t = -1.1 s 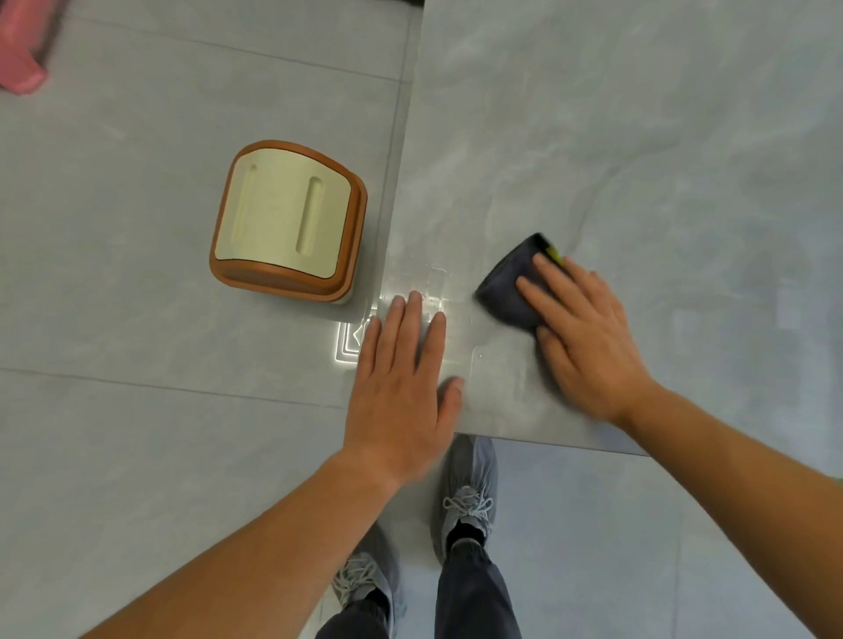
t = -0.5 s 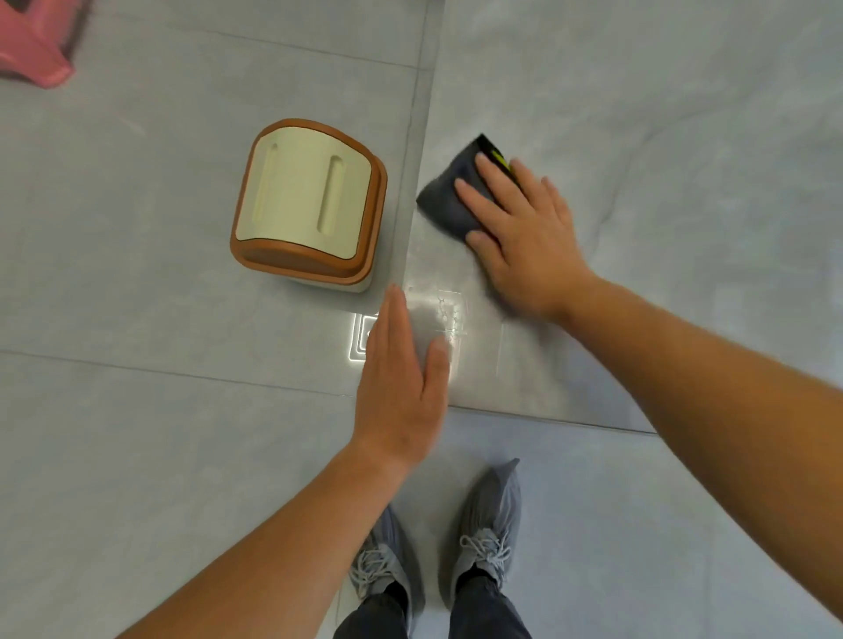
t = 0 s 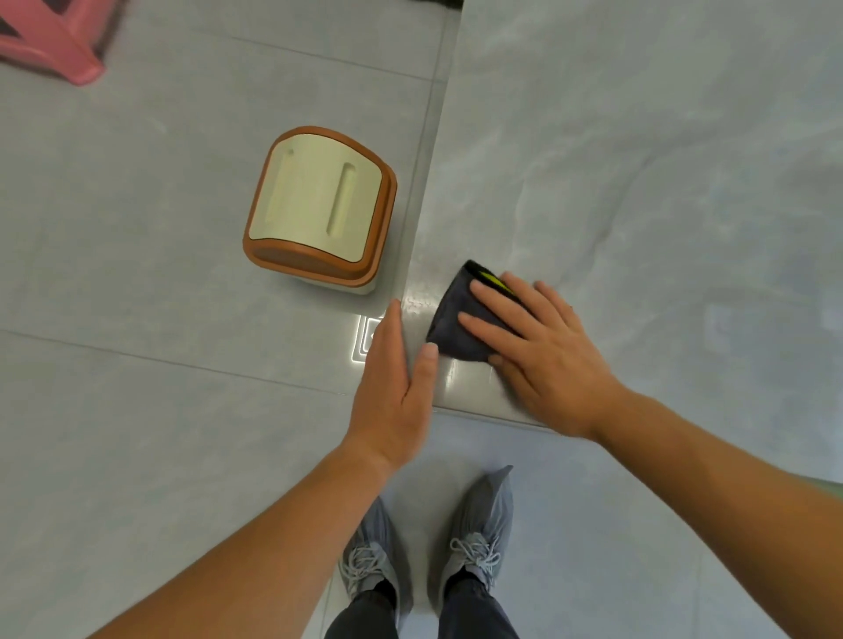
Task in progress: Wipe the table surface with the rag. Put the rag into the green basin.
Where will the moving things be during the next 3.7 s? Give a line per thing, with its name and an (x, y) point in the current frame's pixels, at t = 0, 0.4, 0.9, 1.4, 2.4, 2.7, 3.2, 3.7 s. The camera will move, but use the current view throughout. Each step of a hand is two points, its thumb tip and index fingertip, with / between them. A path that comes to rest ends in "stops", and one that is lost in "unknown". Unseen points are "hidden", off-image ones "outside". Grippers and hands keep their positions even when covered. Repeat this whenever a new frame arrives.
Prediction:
dark gray rag: (477, 316) (475, 343) (523, 387) (678, 395) outside outside outside outside
left hand: (431, 339)/(402, 296) (427, 332)/(406, 295) (450, 348)/(397, 301) (568, 406)/(559, 366) outside outside outside outside
right hand: (493, 349)/(466, 312) (482, 380)/(456, 340) (539, 426)/(517, 384) (660, 410)/(695, 374) outside outside outside outside

